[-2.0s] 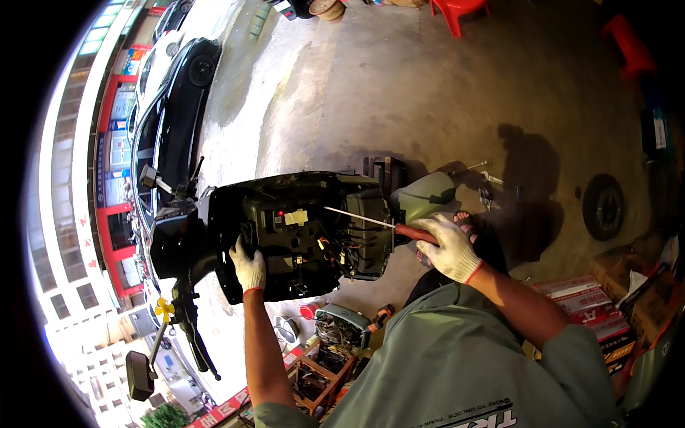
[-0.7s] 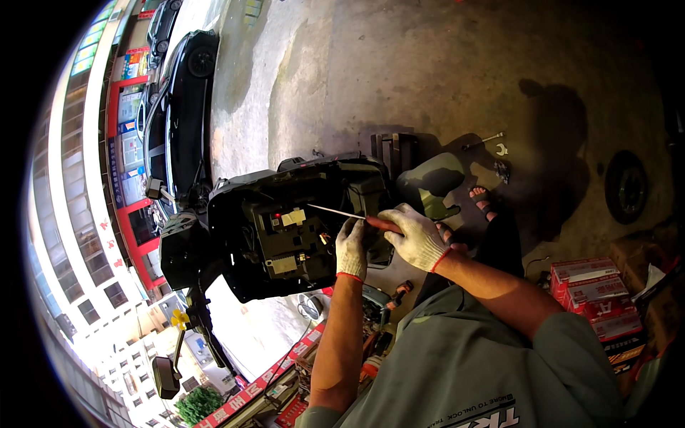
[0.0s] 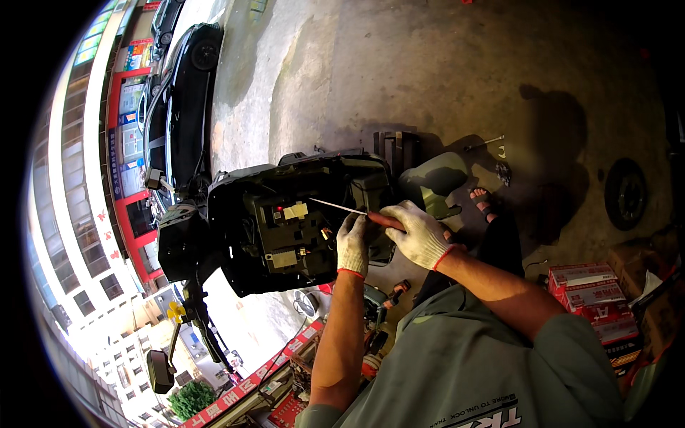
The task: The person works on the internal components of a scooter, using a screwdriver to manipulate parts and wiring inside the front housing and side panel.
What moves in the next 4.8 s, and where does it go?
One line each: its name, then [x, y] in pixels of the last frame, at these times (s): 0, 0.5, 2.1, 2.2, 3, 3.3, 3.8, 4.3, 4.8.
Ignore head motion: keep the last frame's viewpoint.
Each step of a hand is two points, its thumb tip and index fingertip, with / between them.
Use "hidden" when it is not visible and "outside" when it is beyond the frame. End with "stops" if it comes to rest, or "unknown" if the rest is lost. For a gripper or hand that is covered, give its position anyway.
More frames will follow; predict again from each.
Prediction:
left hand: [361, 215]/[367, 211] [377, 240]/[383, 232] [365, 212]/[344, 202] [365, 211]/[343, 202] [362, 216]/[344, 207] [359, 210]/[345, 207] [363, 212]/[352, 199] [370, 261]/[363, 248] [377, 266]/[373, 254]
right hand: [390, 230]/[387, 213] [391, 217]/[385, 204] [385, 207]/[387, 199] [385, 208]/[388, 199] [384, 216]/[389, 205] [387, 222]/[387, 203] [396, 212]/[394, 210] [396, 205]/[394, 205] [395, 211]/[394, 205]

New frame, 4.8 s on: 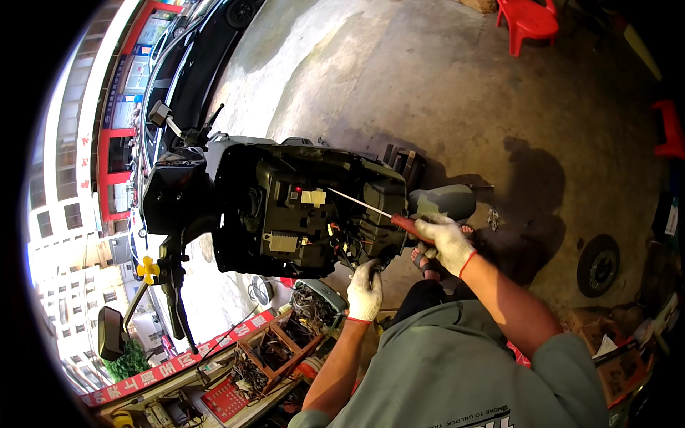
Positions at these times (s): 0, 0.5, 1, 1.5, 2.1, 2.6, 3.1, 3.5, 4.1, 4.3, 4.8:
long red-handled screwdriver: [386, 215] [386, 211] [386, 208] [385, 205] [384, 206] [390, 204] [422, 203] [397, 269] [396, 300] [407, 302] [409, 270]
left hand: [375, 275]/[374, 263] [384, 278]/[384, 268] [381, 284]/[382, 274] [386, 288]/[387, 280] [379, 294]/[379, 287] [382, 296]/[383, 290] [407, 336]/[408, 333] [434, 351]/[436, 347] [422, 351]/[425, 348] [416, 347]/[419, 343] [418, 333]/[420, 332]
right hand: [417, 227]/[414, 221] [417, 227]/[416, 209] [415, 225]/[414, 207] [421, 226]/[411, 207] [421, 222]/[416, 206] [426, 221]/[422, 204] [458, 230]/[450, 215] [432, 287]/[422, 266] [419, 316]/[417, 297] [425, 317]/[425, 303] [419, 273]/[417, 263]

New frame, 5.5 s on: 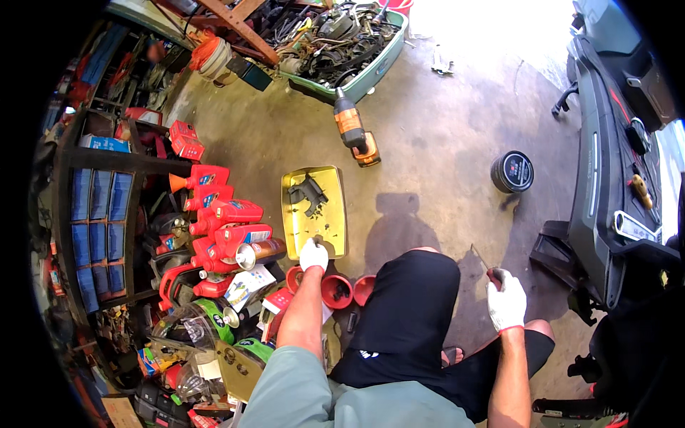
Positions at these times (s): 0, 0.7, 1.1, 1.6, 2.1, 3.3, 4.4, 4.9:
long red-handled screwdriver: [487, 270] [490, 278] [488, 282] [485, 276] [480, 274] [487, 288] stops
left hand: [318, 243]/[317, 241] [292, 233]/[292, 230] [309, 231]/[306, 229] [308, 230]/[305, 227] [303, 227]/[299, 225] [299, 237]/[301, 240] [314, 241]/[307, 240] [322, 238]/[317, 239]
right hand: [493, 283]/[498, 273] [495, 289]/[499, 277] [492, 291]/[494, 280] [484, 292]/[490, 284] [478, 288]/[485, 280] [476, 292]/[481, 286] [491, 295]/[497, 282] [485, 297]/[490, 284]

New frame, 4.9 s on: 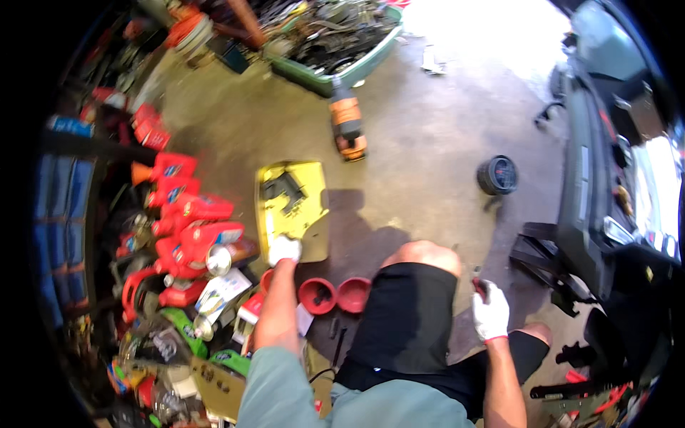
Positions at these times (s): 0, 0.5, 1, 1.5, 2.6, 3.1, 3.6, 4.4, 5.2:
long red-handled screwdriver: [477, 285] [488, 283] [572, 351] [568, 366] [589, 378] [590, 377] [608, 380] [615, 384] [613, 383]
small dark screw: hidden hidden [625, 259] [618, 277] [639, 292] [647, 292] [654, 280] [663, 281] [661, 280]
left hand: [294, 240]/[288, 242] [416, 177]/[414, 175] [617, 267]/[618, 264] [623, 264]/[622, 268] [644, 280]/[643, 282] [649, 286]/[647, 282] [652, 295]/[651, 280] [647, 312]/[645, 312] [649, 306]/[647, 304]
right hand: [477, 294]/[480, 282] [492, 311]/[498, 297] [544, 414]/[556, 391] [535, 424]/[554, 408] outside/[564, 423] outside/[560, 424] outside/[581, 422] outside outside/[589, 427]

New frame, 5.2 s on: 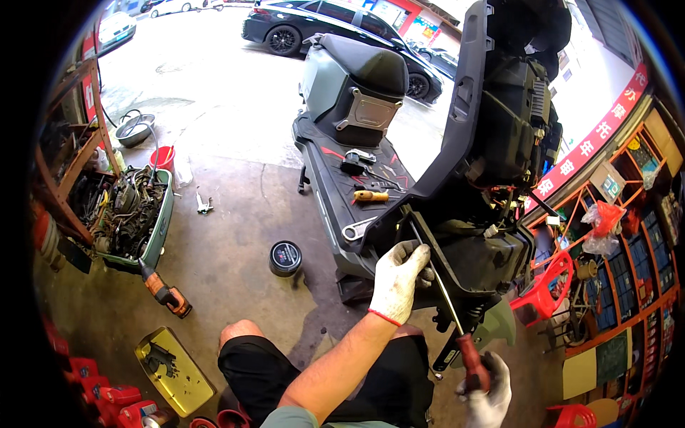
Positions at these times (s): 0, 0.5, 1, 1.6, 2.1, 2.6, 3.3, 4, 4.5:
long red-handled screwdriver: [455, 317] [455, 313] [455, 313] [455, 311] [451, 312] [457, 307] [448, 263] [453, 260] [465, 285]
left hand: [423, 247]/[427, 245] [420, 244]/[423, 243] [419, 242]/[421, 242] [418, 241]/[420, 239] [415, 241]/[417, 240] [326, 262]/[330, 257] [179, 397]/[182, 395] [194, 381]/[191, 385] [180, 377]/[182, 385]
right hand: [492, 383]/[488, 353] [507, 368]/[474, 355] [479, 376]/[489, 348] [501, 360]/[475, 347] [489, 365]/[480, 341] [488, 355]/[480, 331] [483, 337]/[482, 324] [485, 342]/[488, 327] [488, 350]/[488, 333]

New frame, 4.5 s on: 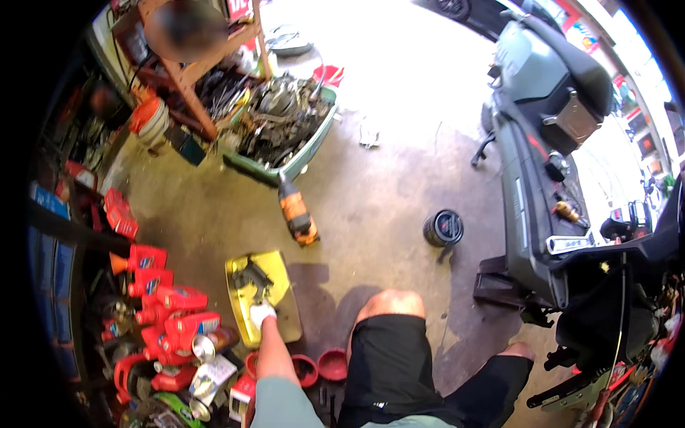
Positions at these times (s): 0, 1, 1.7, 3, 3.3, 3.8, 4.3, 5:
long red-handled screwdriver: [620, 348] [598, 365] [608, 376] [591, 389] [596, 391] [589, 392] [585, 414] [608, 382]
left hand: [262, 299]/[258, 306] [314, 246]/[307, 242] [554, 256]/[555, 252] [648, 290]/[643, 293] [647, 296]/[637, 301] [658, 315]/[650, 311] [622, 374]/[646, 355] [635, 353]/[657, 338]
right hand: [602, 412]/[607, 397] [585, 426]/[591, 404] [578, 426]/[596, 406] outside/[585, 420] outside/[588, 421] outside/[580, 414] outside [586, 404]/[597, 400]

